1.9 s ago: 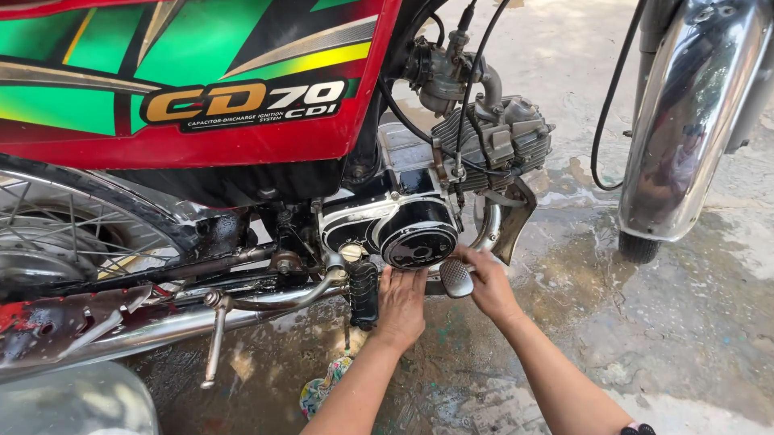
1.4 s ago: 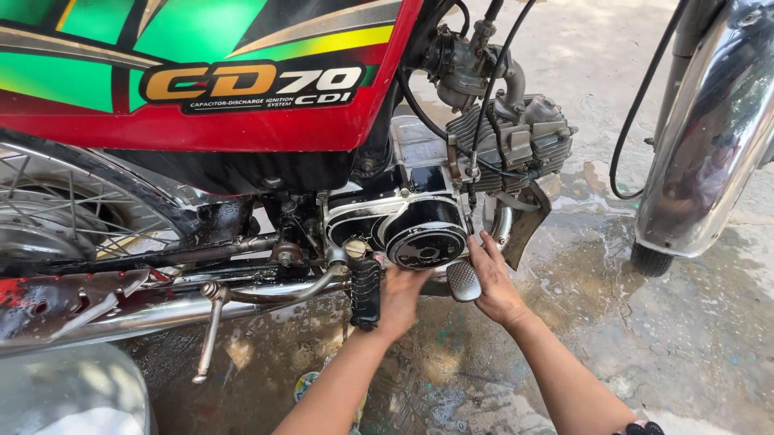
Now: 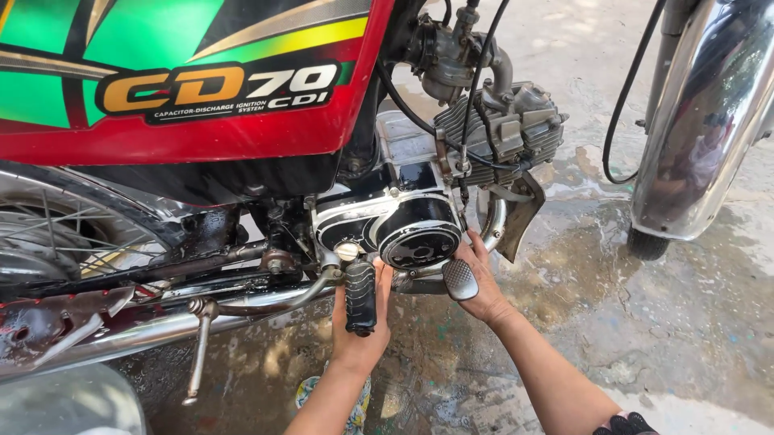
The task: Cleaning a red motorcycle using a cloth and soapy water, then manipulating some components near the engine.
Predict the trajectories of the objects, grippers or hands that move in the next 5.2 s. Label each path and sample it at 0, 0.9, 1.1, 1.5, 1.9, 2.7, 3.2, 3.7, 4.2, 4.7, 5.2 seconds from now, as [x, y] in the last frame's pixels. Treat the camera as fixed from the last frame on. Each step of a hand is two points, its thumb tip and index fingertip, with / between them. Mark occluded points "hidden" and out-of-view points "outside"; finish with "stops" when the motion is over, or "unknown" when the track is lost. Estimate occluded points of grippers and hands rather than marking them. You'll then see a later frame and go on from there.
left hand: [382, 295]/[380, 266] [383, 317]/[378, 268] [354, 282]/[373, 266] [401, 295]/[413, 272] [415, 287]/[420, 274] [443, 268]/[445, 257] [431, 269]/[427, 261] [425, 274]/[424, 261] [416, 270]/[427, 254] [422, 268]/[421, 253] [429, 271]/[423, 252]
right hand: [446, 274]/[442, 241] [447, 271]/[441, 240] [447, 271]/[437, 246] [475, 304]/[459, 263] [434, 272]/[445, 275] [445, 275]/[446, 279] stops

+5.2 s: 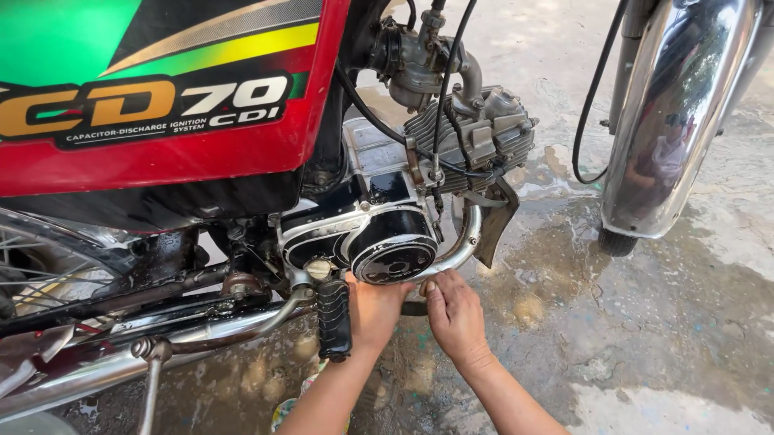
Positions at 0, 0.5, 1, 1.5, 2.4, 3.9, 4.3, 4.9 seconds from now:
left hand: [413, 283]/[406, 264] [410, 281]/[410, 274] [421, 269]/[420, 260] [414, 277]/[413, 268] [423, 274]/[415, 264] [384, 273]/[375, 262] [383, 275]/[378, 271] [385, 267]/[382, 263]

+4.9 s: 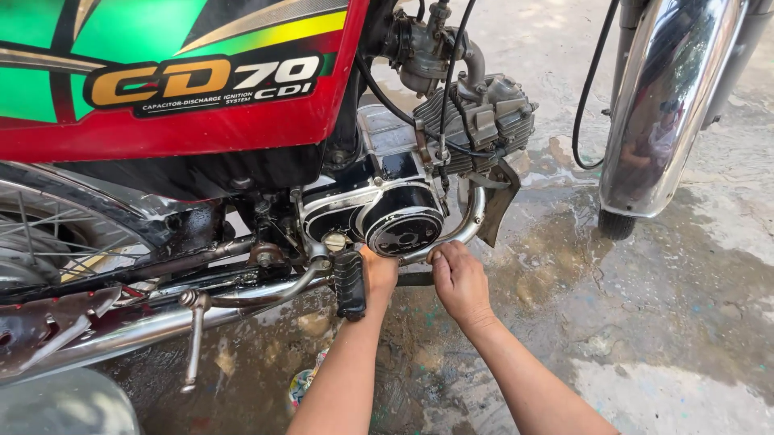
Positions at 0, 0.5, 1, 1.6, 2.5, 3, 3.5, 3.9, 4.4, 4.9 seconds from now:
left hand: [395, 246]/[392, 243] [382, 290]/[394, 260] [366, 322]/[372, 311] [307, 353]/[305, 337] [325, 319]/[316, 309] [331, 288]/[326, 287] [334, 275]/[330, 270] [330, 270]/[323, 274] [333, 270]/[323, 263] [339, 280]/[331, 271]

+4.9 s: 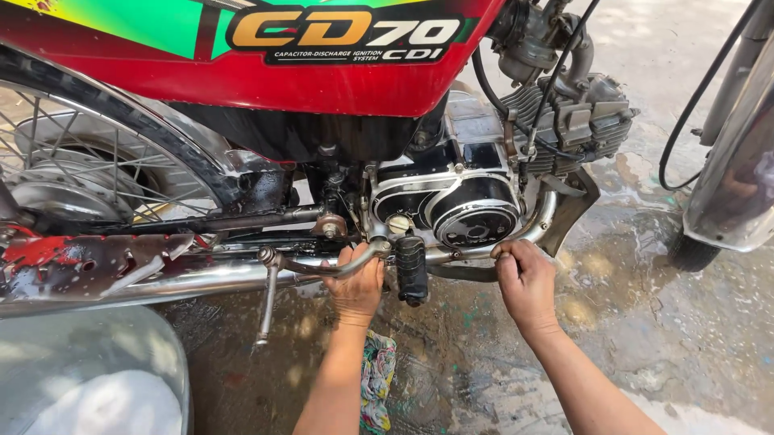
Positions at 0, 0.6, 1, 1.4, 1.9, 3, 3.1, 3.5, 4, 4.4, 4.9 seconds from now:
left hand: [384, 265]/[378, 255] [380, 266]/[373, 255] [386, 261]/[376, 252] [379, 259]/[336, 270] [378, 260]/[385, 259] [386, 258]/[394, 251] [387, 262]/[394, 254] [392, 270]/[395, 258] [389, 261]/[389, 248] [391, 276]/[391, 273] [367, 274]/[377, 268]
right hand: [507, 256]/[498, 255] [509, 258]/[500, 255] [511, 260]/[501, 257] [511, 259]/[499, 257] [514, 259]/[503, 257] [523, 261]/[506, 258] [523, 261]/[506, 257] [527, 260]/[506, 254] [531, 261]/[512, 256] [530, 265]/[511, 259] [528, 268]/[508, 260]

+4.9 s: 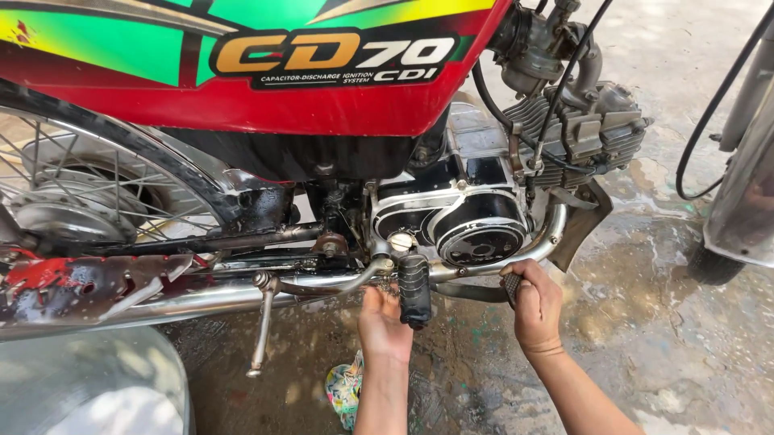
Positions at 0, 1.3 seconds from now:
left hand: [365, 285]/[375, 279] [390, 275]/[392, 270]

